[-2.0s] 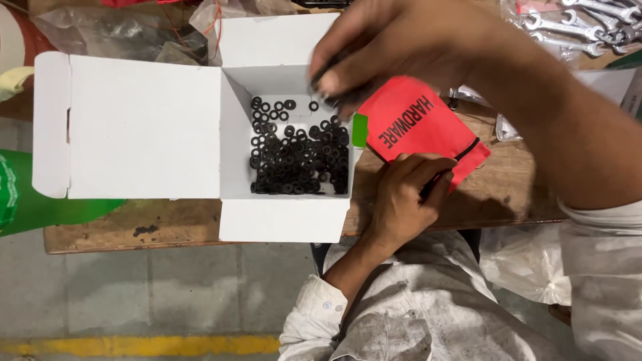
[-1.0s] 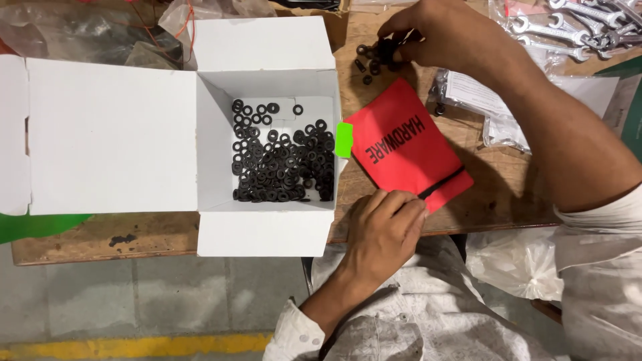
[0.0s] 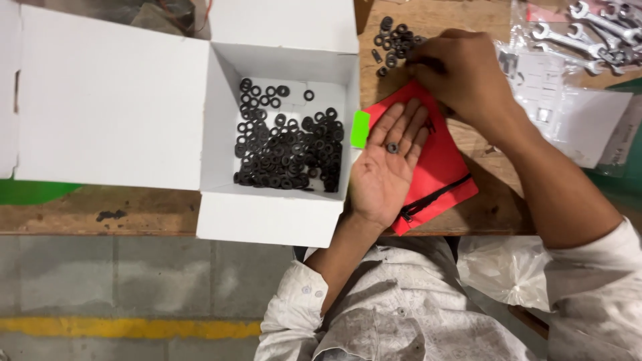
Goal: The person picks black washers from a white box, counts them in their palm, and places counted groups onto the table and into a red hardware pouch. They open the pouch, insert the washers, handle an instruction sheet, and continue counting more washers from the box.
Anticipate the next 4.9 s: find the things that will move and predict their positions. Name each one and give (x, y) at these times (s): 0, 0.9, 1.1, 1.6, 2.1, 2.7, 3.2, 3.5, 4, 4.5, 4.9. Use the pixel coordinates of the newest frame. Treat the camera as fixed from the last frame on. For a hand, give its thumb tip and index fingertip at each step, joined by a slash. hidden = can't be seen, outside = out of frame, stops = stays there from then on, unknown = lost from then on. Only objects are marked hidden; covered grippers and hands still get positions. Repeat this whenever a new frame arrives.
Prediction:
small group of black washers: (392, 148) (397, 142) (398, 140) (398, 134) (401, 135) (403, 129) (403, 135) (403, 133) (398, 133) (397, 129) (393, 125)
left hand: (371, 132)/(399, 103) (371, 131)/(402, 99) (368, 128)/(402, 99) (369, 129)/(401, 96) (370, 127)/(404, 95) (365, 125)/(400, 93) (367, 131)/(400, 98) (368, 129)/(401, 96) (361, 129)/(395, 96) (364, 127)/(396, 98) (353, 126)/(387, 95)
right hand: (416, 66)/(415, 53) (448, 50)/(439, 43) (460, 46)/(453, 40) (443, 39)/(443, 27) (438, 45)/(443, 38) (454, 57)/(449, 47) (428, 47)/(422, 24) (429, 45)/(425, 35) (442, 63)/(438, 60) (409, 111)/(400, 99) (406, 99)/(401, 91)

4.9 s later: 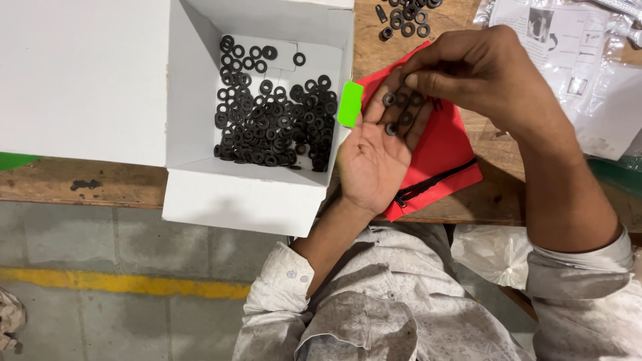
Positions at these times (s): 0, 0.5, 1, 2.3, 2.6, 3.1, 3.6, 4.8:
small group of black washers: (401, 108) (400, 109) (401, 109) (400, 107) (398, 106) (398, 107) (395, 107) (444, 119)
left hand: (359, 107)/(397, 75) (360, 105)/(402, 72) (360, 105)/(404, 73) (353, 108)/(398, 75) (352, 108)/(398, 74) (351, 108)/(396, 75) (346, 107)/(393, 75) (440, 89)/(474, 102)
right hand: (418, 79)/(413, 70) (452, 29)/(449, 13) (441, 35)/(434, 26) (431, 78)/(421, 67) (429, 82)/(416, 65) (438, 85)/(419, 68) (436, 87)/(431, 72) (462, 99)/(437, 87)

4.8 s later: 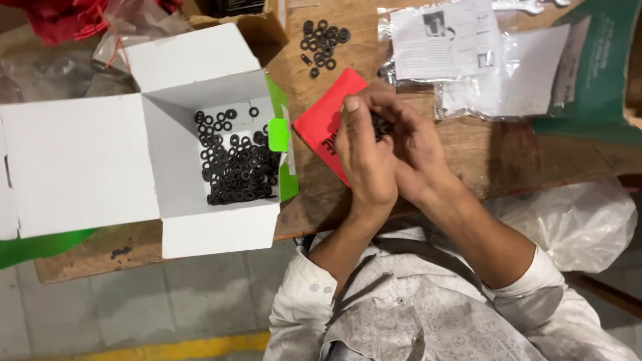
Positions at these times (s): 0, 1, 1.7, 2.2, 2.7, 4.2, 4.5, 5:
red HARDWARE zip pouch: (325, 120) (382, 101) (398, 81) (385, 91) (370, 115) (350, 91) stops
small group of black washers: (380, 125) (429, 153) (415, 109) hidden hidden hidden hidden hidden
instruction sheets in clear plastic bags: (471, 58) (471, 58) (471, 58) (471, 58) (473, 45) (396, 128) (416, 156) (402, 202)
left hand: (352, 106)/(391, 106) (400, 137)/(396, 128) (392, 105)/(388, 96) (374, 112)/(368, 104) (380, 146)/(374, 137) (374, 151)/(353, 96) (386, 157)/(372, 122) (390, 192)/(383, 195)
right hand: (395, 104)/(373, 101) (473, 117)/(421, 131) (479, 61)/(389, 61) (430, 134)/(403, 100) (470, 86)/(472, 58) (404, 125)/(416, 99) (440, 136)/(420, 124) (422, 205)/(400, 177)

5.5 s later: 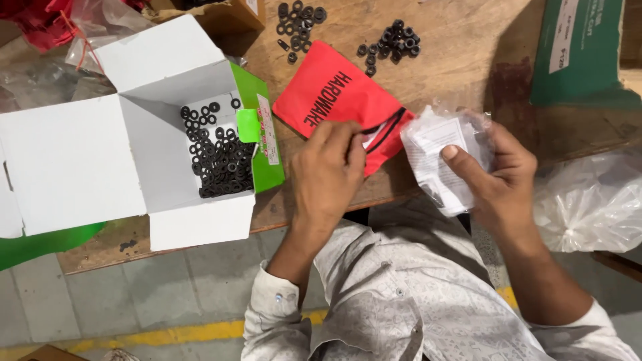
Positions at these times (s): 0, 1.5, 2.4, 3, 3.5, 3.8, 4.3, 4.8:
red HARDWARE zip pouch: (339, 105) (328, 106) (329, 105) (334, 103) (321, 128) (317, 121) (336, 118) (327, 123)
left hand: (365, 143)/(362, 132) (367, 144)/(366, 116) (370, 151)/(368, 116) (369, 149)/(373, 104) (347, 184)/(326, 156) (352, 199)/(333, 158) (359, 181)/(352, 166) (347, 182)/(340, 182)
right hand: (447, 153)/(455, 123) (365, 138)/(370, 77) (377, 131)/(377, 67) (389, 128)/(392, 86) (375, 187)/(357, 174) (369, 191)/(345, 170) (367, 185)/(360, 168) (412, 133)/(416, 132)

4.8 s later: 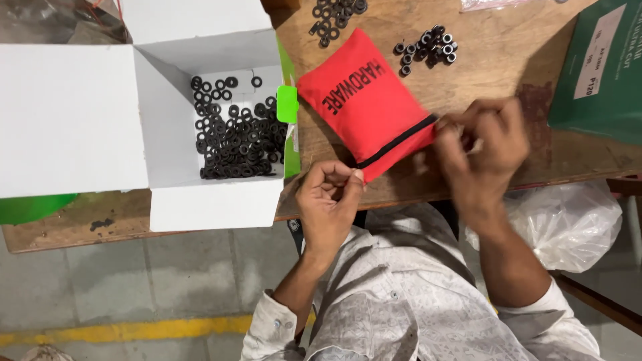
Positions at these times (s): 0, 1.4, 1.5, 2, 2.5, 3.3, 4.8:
red HARDWARE zip pouch: (367, 103) (353, 110) (354, 110) (361, 116) (371, 120) (376, 125) (418, 161)
left hand: (359, 171)/(351, 171) (352, 181)/(352, 166) (354, 182)/(351, 165) (365, 184)/(348, 159) (366, 178)/(361, 165) (360, 180)/(361, 183) (385, 211)/(379, 217)
right hand: (438, 132)/(445, 132) (392, 154)/(396, 133) (391, 155)/(397, 135) (395, 161)/(369, 128) (405, 154)/(389, 126) (408, 156)/(400, 132) (445, 148)/(472, 152)

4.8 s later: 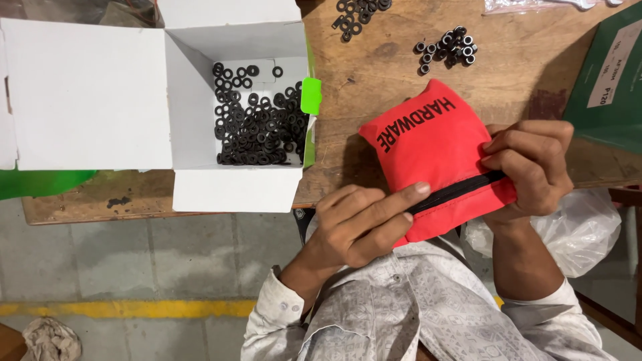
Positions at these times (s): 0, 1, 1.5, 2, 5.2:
red HARDWARE zip pouch: (437, 160) (424, 113) hidden hidden hidden
left hand: (401, 209)/(397, 216) (421, 156)/(405, 110) (405, 159)/(392, 127) (413, 166)/(411, 134) (390, 147)/(383, 128)
right hand: (464, 148)/(492, 154) (516, 72)/(480, 50) unknown

